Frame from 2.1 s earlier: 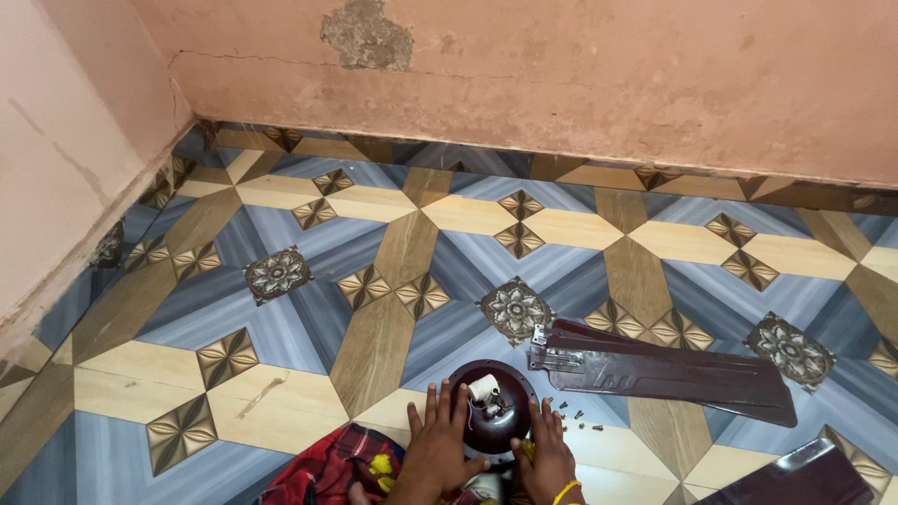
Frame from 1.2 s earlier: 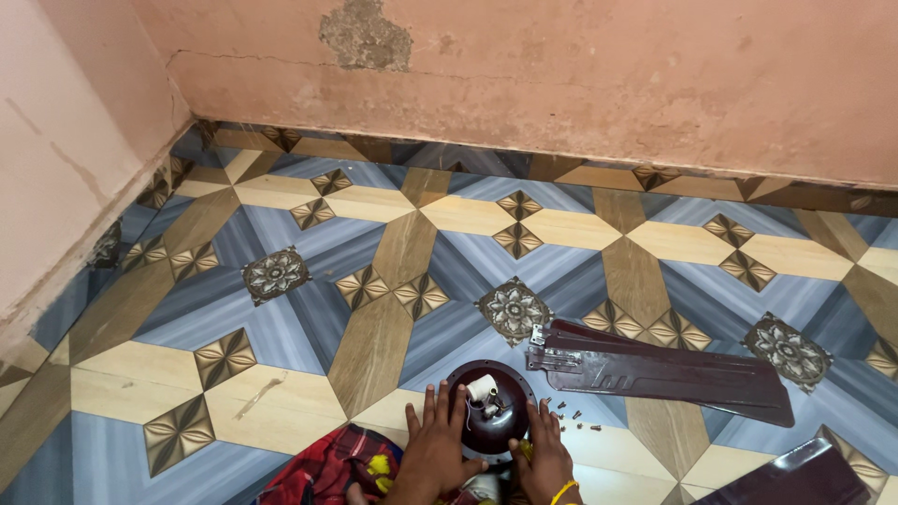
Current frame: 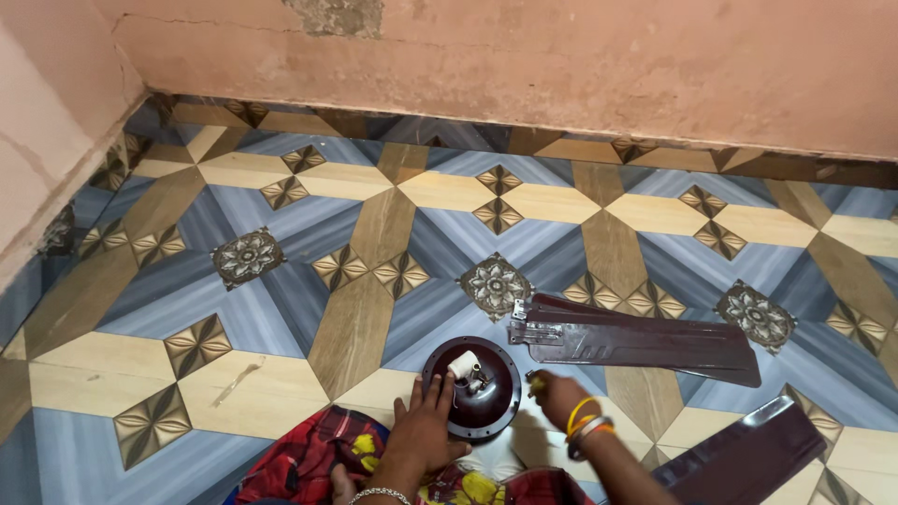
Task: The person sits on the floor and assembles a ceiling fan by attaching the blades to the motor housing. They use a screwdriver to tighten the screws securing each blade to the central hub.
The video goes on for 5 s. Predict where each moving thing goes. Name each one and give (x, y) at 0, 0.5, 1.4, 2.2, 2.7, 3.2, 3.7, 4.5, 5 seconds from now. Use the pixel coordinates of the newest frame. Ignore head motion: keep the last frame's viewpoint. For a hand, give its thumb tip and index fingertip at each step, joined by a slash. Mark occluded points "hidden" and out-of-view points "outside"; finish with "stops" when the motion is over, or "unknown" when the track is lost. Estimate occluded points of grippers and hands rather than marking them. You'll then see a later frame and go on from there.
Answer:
yellow-handled screwdriver: (536, 384) (572, 392) (550, 382) (516, 402) (541, 373) (529, 387) (524, 386) stops
right hand: (537, 392)/(533, 380) (577, 399)/(575, 390) (542, 385)/(549, 376) (516, 409)/(515, 396) (531, 371)/(537, 366) (528, 377)/(534, 367) (525, 377)/(531, 365) (518, 385)/(519, 363) (510, 392)/(522, 367)

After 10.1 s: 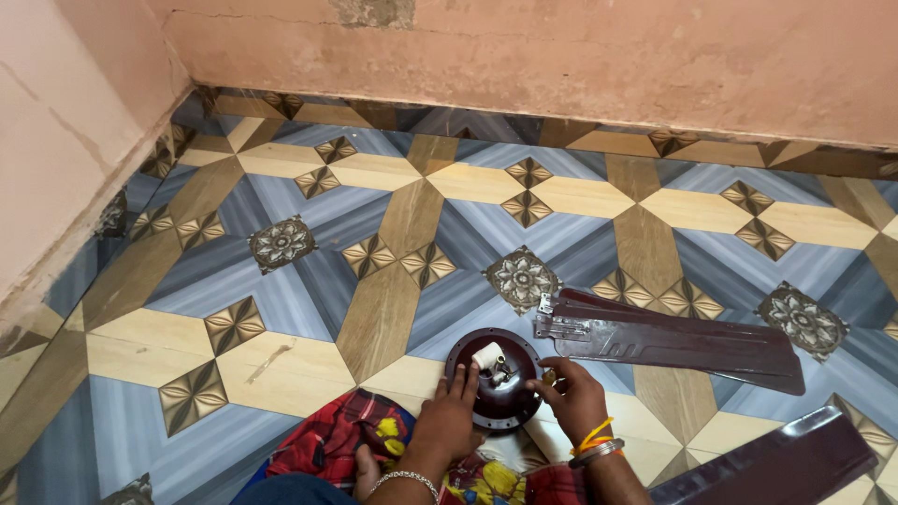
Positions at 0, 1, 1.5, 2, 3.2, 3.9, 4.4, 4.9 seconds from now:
yellow-handled screwdriver: (546, 379) (546, 374) (545, 374) (544, 378) (549, 376) (548, 396) (533, 410) (547, 398)
right hand: (529, 386)/(543, 367) (539, 379)/(552, 374) (537, 378)/(550, 366) (534, 381)/(553, 377) (533, 383)/(559, 386) (546, 398)/(544, 384) (533, 415)/(527, 410) (544, 407)/(546, 397)

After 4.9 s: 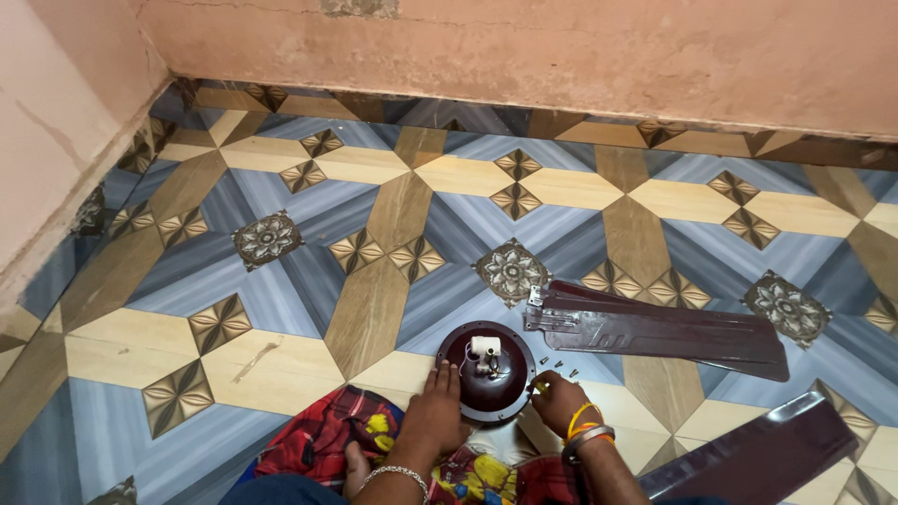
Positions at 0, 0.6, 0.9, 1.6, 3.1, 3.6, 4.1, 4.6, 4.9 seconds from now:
yellow-handled screwdriver: (537, 390) (579, 348) (592, 335) hidden hidden (598, 336) hidden hidden hidden
maroon fan blade: (659, 337) (659, 337) (658, 335) (663, 346) (668, 348) (667, 347) (670, 348) stops
right hand: (535, 398)/(537, 388) (571, 357)/(580, 336) (578, 361)/(598, 320) (576, 374)/(593, 332) (621, 353)/(683, 370) (570, 358)/(600, 315) (565, 388)/(572, 319) stops

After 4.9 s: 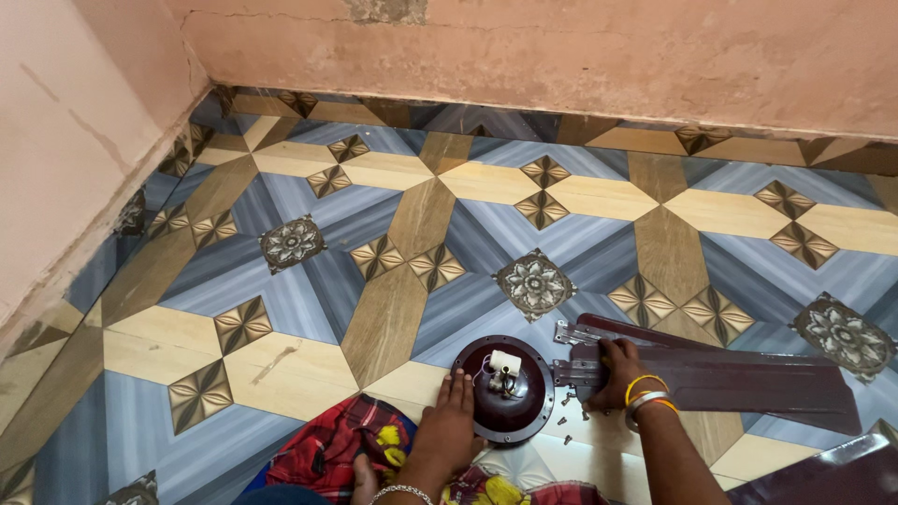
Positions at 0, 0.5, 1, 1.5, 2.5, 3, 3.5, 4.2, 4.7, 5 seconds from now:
round maroon fan motor housing: (502, 389) (499, 386) (497, 385) (497, 384) (499, 376) (499, 376) (501, 363) (503, 373) stops
yellow-handled screwdriver: hidden hidden hidden hidden hidden (587, 347) (619, 340) (682, 380) (689, 390) (690, 387)
maroon fan blade: (707, 382) (705, 384) (704, 388) (700, 389) (701, 393) (703, 391) (697, 377) (685, 362) stops
bunch of small metal screws: (570, 410) (570, 410) (570, 410) (570, 410) (570, 410) (570, 410) (570, 410) (570, 410) (626, 442) (600, 443)
left hand: (482, 446)/(464, 377) (485, 444)/(462, 378) (491, 444)/(461, 382) (499, 444)/(461, 383) (503, 434)/(464, 379) (504, 434)/(464, 380) (504, 420)/(467, 364) (538, 454)/(529, 435) (613, 448)/(583, 388) (623, 474)/(618, 446)
right hand: (589, 411)/(603, 338) (590, 408)/(602, 346) (592, 359)/(595, 353) (577, 349)/(586, 344) (576, 358)/(579, 347) (578, 351)/(585, 338) (600, 353)/(618, 336) (653, 370)/(655, 370) (660, 379)/(656, 383) (660, 376)/(656, 384)

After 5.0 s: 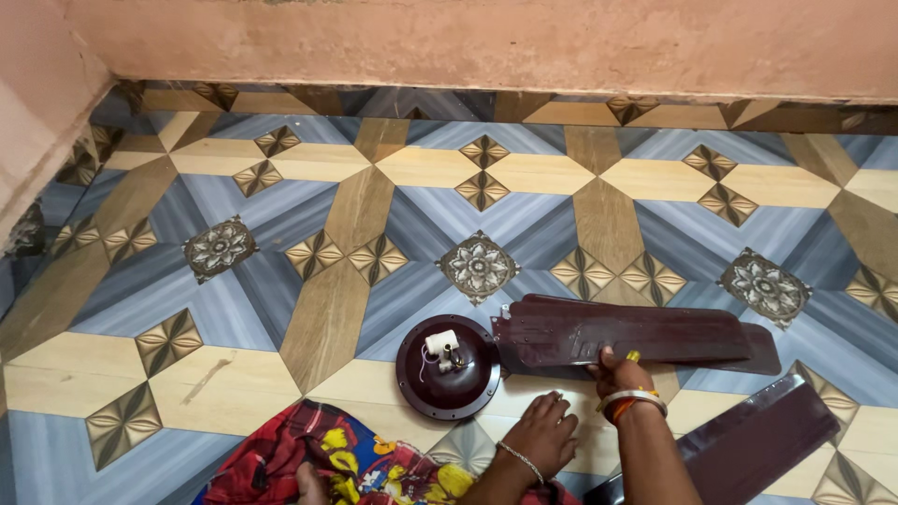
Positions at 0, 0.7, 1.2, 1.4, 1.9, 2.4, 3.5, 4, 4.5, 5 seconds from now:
bunch of small metal screws: (542, 422) (519, 426) (497, 430) stops
left hand: (575, 446)/(570, 419) (537, 427)/(533, 418) (573, 450)/(580, 428) (583, 448)/(585, 430) (536, 461)/(529, 434) (467, 424)/(470, 409) (484, 426)/(483, 381) (487, 422)/(488, 371) (489, 426)/(486, 384) (485, 427)/(488, 383)

